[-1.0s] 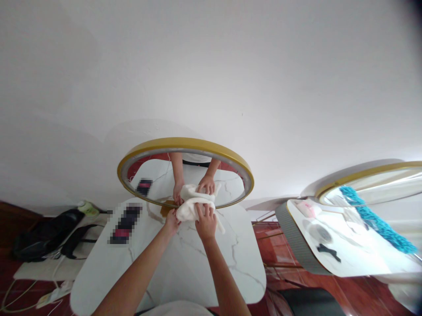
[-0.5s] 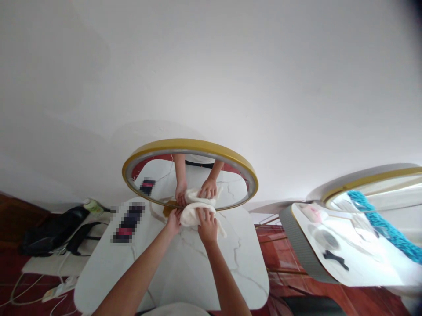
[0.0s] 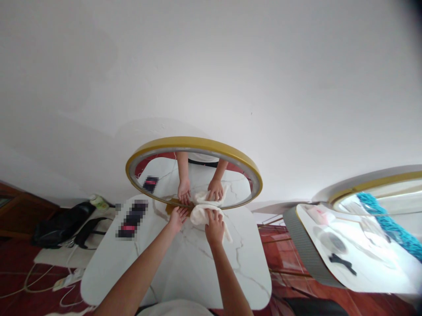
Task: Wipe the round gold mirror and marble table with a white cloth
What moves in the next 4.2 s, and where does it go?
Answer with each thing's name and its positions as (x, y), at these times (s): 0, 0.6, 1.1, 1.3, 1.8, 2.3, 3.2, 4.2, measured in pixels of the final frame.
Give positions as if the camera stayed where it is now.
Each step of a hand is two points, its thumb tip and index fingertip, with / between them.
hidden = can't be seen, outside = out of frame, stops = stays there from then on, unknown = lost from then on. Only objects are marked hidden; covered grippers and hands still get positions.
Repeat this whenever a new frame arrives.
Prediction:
white cloth: (207, 216) (210, 217) (255, 213) (264, 195) (265, 182) (258, 194) (252, 198) (255, 200)
left hand: (180, 207)/(185, 206) (182, 209)/(187, 208) (243, 205)/(249, 195) (268, 187)/(278, 171) (256, 178)/(267, 168) (255, 174)/(267, 167) stops
right hand: (211, 226)/(208, 208) (216, 227)/(214, 210) (258, 222)/(270, 210) (270, 207)/(278, 187) (251, 195)/(266, 173) (258, 198)/(267, 185) (253, 204)/(259, 194) (254, 206)/(257, 194)

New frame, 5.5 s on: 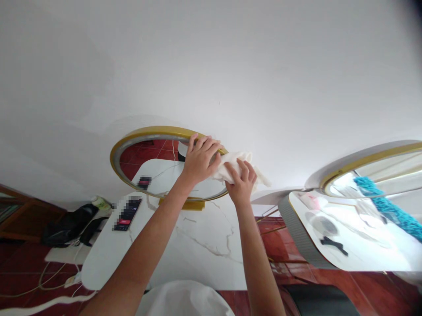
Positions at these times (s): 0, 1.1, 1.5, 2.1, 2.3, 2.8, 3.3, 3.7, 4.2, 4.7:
white cloth: (236, 166) (233, 181) (237, 176) (232, 182) (237, 178) (237, 176) (236, 193) (242, 185) (231, 199) (240, 187)
left hand: (220, 154)/(225, 148) (220, 154)/(225, 148) (218, 154)/(224, 148) (219, 154)/(224, 148) (219, 154)/(225, 149) (221, 155)/(226, 149) (232, 175)/(242, 164) (231, 176)/(240, 166) stops
right hand: (229, 176)/(227, 164) (230, 187)/(233, 177) (227, 182)/(230, 171) (231, 188)/(232, 178) (230, 183)/(230, 172) (232, 183)/(230, 171) (233, 199)/(232, 187) (231, 190)/(233, 178) (229, 201)/(230, 190) (228, 190)/(230, 180)

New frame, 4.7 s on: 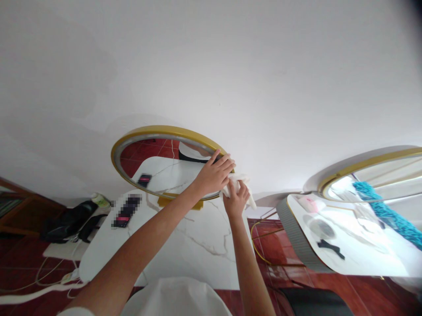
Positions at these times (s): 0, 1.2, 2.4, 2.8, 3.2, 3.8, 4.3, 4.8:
white cloth: (238, 187) (231, 198) (237, 186) (239, 187) (237, 188) (238, 183) (236, 191) (233, 194)
right hand: (226, 190)/(229, 180) (227, 201)/(228, 188) (227, 190)/(228, 178) (229, 194)/(228, 181) (228, 194)/(228, 182) (227, 189)/(230, 176) (228, 195)/(230, 182) (226, 199)/(228, 186)

